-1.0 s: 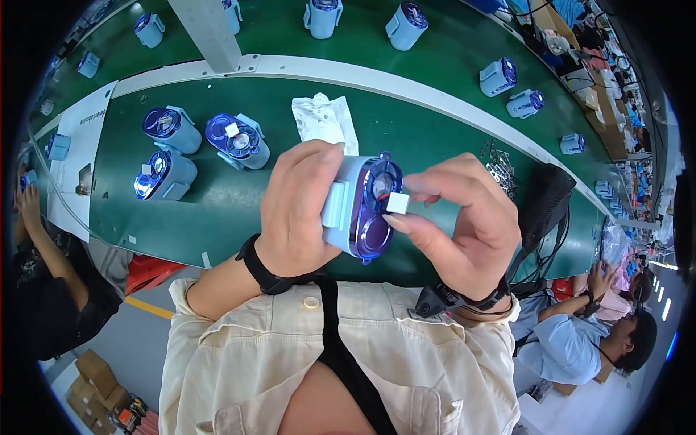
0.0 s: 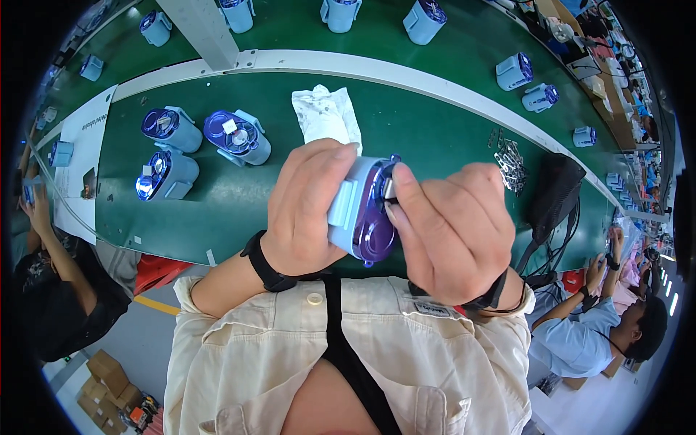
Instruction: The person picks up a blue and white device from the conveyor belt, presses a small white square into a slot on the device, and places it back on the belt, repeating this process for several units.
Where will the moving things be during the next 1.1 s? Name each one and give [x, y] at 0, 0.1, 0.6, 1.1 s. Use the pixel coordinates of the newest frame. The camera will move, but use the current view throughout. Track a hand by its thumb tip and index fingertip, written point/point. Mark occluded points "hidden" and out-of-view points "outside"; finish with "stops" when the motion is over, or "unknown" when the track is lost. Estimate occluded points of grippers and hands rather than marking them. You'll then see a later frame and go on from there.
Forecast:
left hand: [374, 200]/[354, 147] [372, 199]/[352, 146] [369, 198]/[351, 141] [376, 216]/[351, 152]
right hand: [401, 209]/[406, 173] [405, 207]/[407, 170] [408, 204]/[406, 169] [420, 219]/[406, 145]

